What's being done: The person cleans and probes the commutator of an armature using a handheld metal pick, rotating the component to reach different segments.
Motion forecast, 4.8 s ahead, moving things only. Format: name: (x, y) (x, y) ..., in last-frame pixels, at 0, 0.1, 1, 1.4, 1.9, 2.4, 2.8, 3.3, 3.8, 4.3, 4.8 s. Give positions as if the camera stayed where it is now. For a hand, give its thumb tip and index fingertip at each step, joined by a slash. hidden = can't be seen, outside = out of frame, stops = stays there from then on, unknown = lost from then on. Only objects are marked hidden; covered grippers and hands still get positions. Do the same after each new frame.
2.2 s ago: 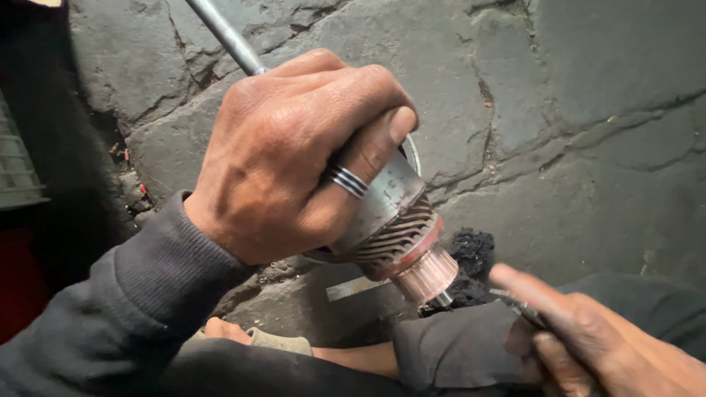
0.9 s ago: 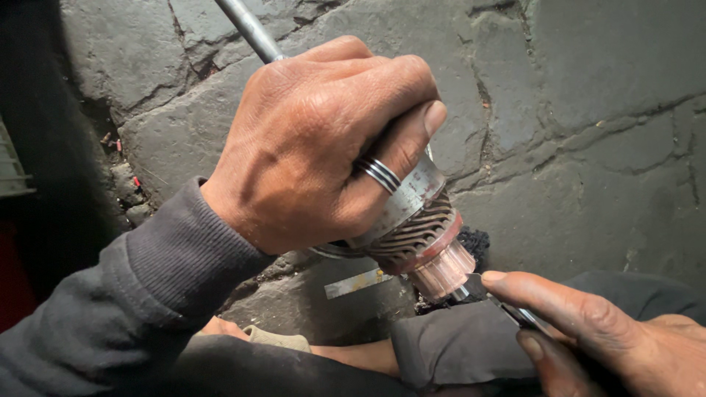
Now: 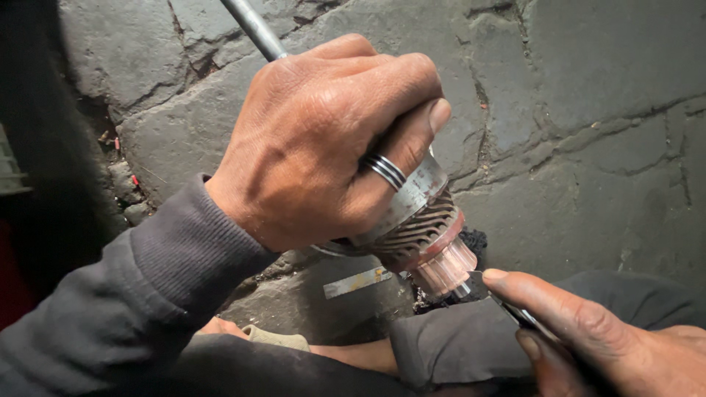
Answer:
metal motor armature with copper commutator: (375, 178) (375, 178) (368, 178) (371, 183) (370, 185) (364, 188) (365, 187) (369, 189) (361, 183) (371, 191) (375, 191)
slim metal blade tool: (535, 323) (533, 325) (513, 322) (508, 321) (510, 318) (511, 324) (512, 324) (521, 332) (502, 315) (518, 334) (509, 324)
left hand: (434, 119)/(413, 117) (441, 121)/(420, 113) (433, 117)/(414, 113) (433, 123)/(415, 114) (430, 124)/(407, 119) (434, 124)/(410, 118) (429, 125)/(406, 120) (431, 125)/(408, 119) (419, 122)/(403, 117) (435, 127)/(413, 125) (436, 127)/(416, 123)
right hand: (544, 338)/(523, 270) (541, 349)/(490, 303) (525, 337)/(500, 273) (506, 324)/(484, 267) (506, 322)/(487, 253) (505, 328)/(482, 254) (509, 330)/(485, 260) (497, 322)/(471, 260) (508, 320)/(488, 260) (502, 350)/(459, 281) (514, 342)/(475, 287)

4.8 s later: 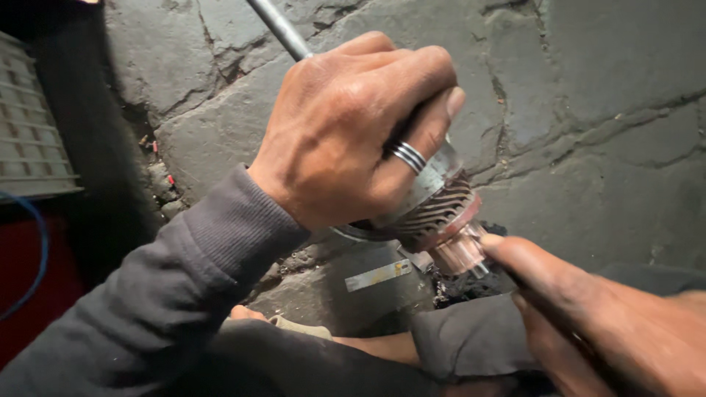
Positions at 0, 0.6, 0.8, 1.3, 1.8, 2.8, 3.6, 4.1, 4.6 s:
metal motor armature with copper commutator: (397, 168) (408, 166) (403, 170) (408, 168) (400, 173) (395, 169) (407, 166) (414, 170) (410, 165)
slim metal blade tool: (538, 300) (556, 310) (546, 309) (553, 309) (540, 311) (544, 319) (532, 335) (506, 346) (499, 339)
left hand: (451, 104)/(432, 101) (465, 102)/(445, 97) (464, 108)/(442, 105) (464, 104)/(442, 101) (461, 110)/(441, 104) (454, 103)/(431, 100) (443, 111)/(441, 106) (429, 126)/(435, 116) (456, 224)/(443, 157)
right hand: (545, 320)/(502, 264) (548, 337)/(513, 263) (546, 333)/(502, 272) (553, 324)/(514, 244) (534, 323)/(500, 255) (554, 343)/(509, 265) (548, 336)/(531, 296) (500, 309)/(506, 292) (481, 310)/(489, 295)

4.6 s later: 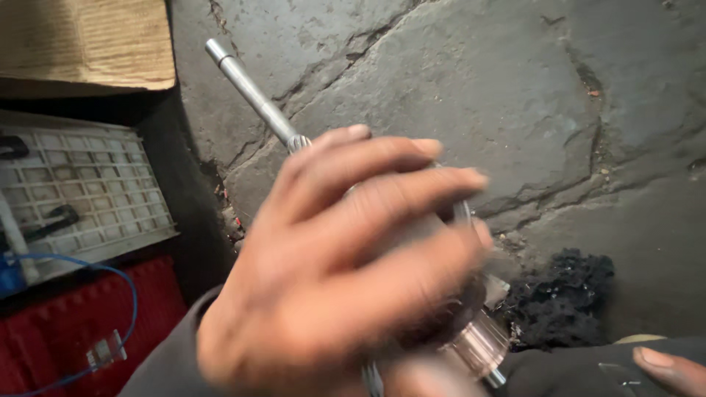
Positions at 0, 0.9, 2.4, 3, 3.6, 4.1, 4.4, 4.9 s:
metal motor armature with copper commutator: (397, 259) (373, 294) (374, 261) (372, 261) (373, 264) (370, 262) (367, 266) (373, 264)
slim metal blade tool: (629, 382) (562, 395) outside outside outside outside outside outside
left hand: (449, 356)/(450, 243) (469, 228)/(436, 216) (494, 214)/(437, 227) (496, 216)/(435, 224) (497, 217)/(443, 227) (477, 206)/(427, 224) (469, 211)/(424, 226) (480, 211)/(423, 228)
right hand: (602, 339)/(617, 320) outside/(556, 341) outside/(556, 353) outside/(561, 350) outside/(538, 347) outside/(537, 347) outside/(527, 350) outside/(509, 352)

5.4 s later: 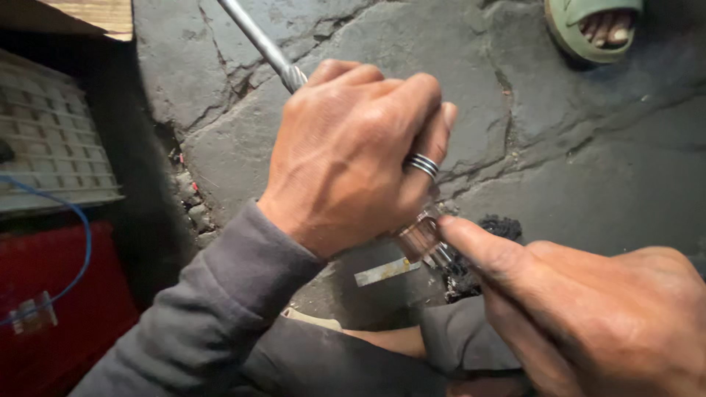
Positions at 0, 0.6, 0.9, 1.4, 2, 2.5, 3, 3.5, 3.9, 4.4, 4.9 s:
metal motor armature with copper commutator: (370, 169) (372, 175) (377, 170) (375, 149) (393, 130) (387, 139) (377, 138) (379, 145) (377, 141) stops
slim metal blade tool: (496, 287) (509, 273) (509, 248) (545, 242) (574, 228) (584, 240) (615, 300) (590, 264) (582, 278) (559, 284) (526, 266)
left hand: (449, 110)/(414, 131) (450, 118)/(412, 133) (457, 110)/(416, 127) (459, 92)/(420, 108) (469, 50)/(431, 68) (462, 54)/(423, 73) (455, 49)/(420, 70) (461, 55)/(421, 75) (463, 51)/(418, 81) (462, 49)/(416, 80) (462, 42)/(418, 72)
right hand: (514, 299)/(475, 238) (495, 285)/(463, 220) (504, 274)/(465, 207) (530, 266)/(482, 202) (553, 240)/(516, 185) (564, 257)/(516, 198) (655, 325)/(565, 211) (585, 283)/(547, 196) (584, 294)/(526, 208) (561, 299)/(511, 218) (547, 285)/(493, 199)

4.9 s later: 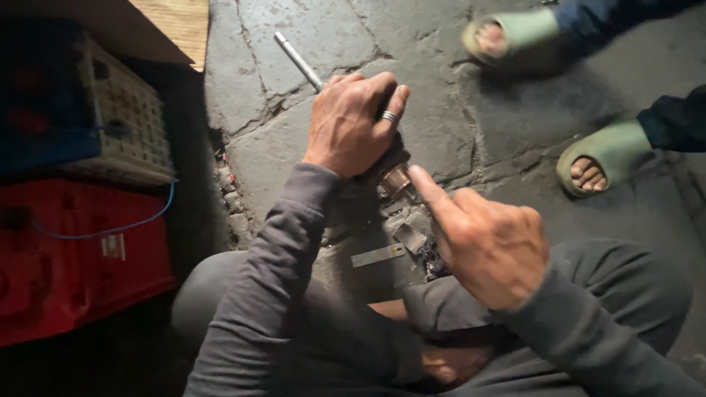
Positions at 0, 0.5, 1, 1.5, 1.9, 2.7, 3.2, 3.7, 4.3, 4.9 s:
slim metal blade tool: (435, 210) (443, 217) (447, 218) (446, 216) (450, 218) (449, 216) (453, 218) (452, 220) (457, 220) (457, 218)
left hand: (408, 90)/(386, 103) (409, 88)/(388, 101) (406, 91)/(386, 105) (402, 87)/(383, 99) (398, 85)/(382, 102) (397, 89)/(378, 103) (396, 88)/(379, 101) (400, 87)/(379, 103) (400, 85)/(379, 101) (394, 84)/(374, 97)
right hand: (447, 224)/(417, 170) (466, 232)/(425, 176) (471, 238)/(430, 174) (474, 247)/(428, 173) (475, 247)/(430, 173) (457, 244)/(418, 186) (468, 250)/(426, 187) (468, 237)/(429, 172) (470, 234)/(433, 176) (467, 252)/(424, 182)

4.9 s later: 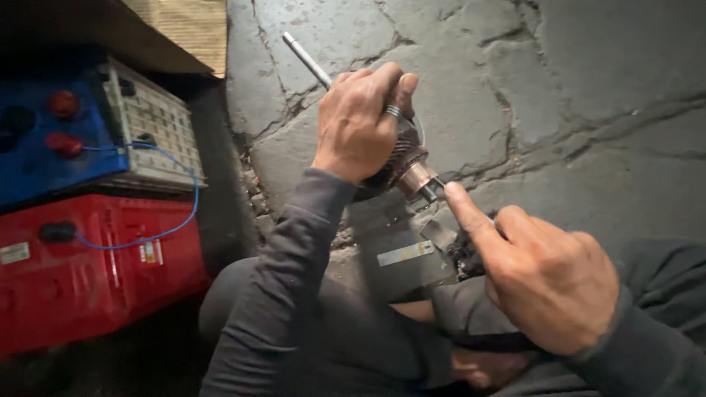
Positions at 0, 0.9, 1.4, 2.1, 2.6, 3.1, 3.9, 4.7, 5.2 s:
metal motor armature with copper commutator: (377, 133) (376, 137) (378, 138) (372, 138) (376, 139) (379, 138) (382, 138) (391, 119) (375, 147)
slim metal blade tool: (481, 216) (473, 217) (465, 204) (464, 222) (465, 219) (474, 223) (541, 177) (551, 153) (566, 142)
left hand: (411, 78)/(393, 93) (407, 81)/(392, 98) (413, 81)/(397, 104) (406, 83)/(389, 102) (410, 84)/(394, 107) (412, 83)/(394, 103) (415, 93)/(396, 112) (402, 73)/(395, 68) (305, 50)/(318, 62)
right hand: (493, 253)/(443, 179) (489, 247)/(448, 193) (488, 245)/(441, 184) (479, 256)/(449, 182) (478, 249)/(450, 182) (484, 253)/(453, 183) (538, 198)/(526, 148) (558, 167)/(552, 136) (569, 153)/(568, 118)

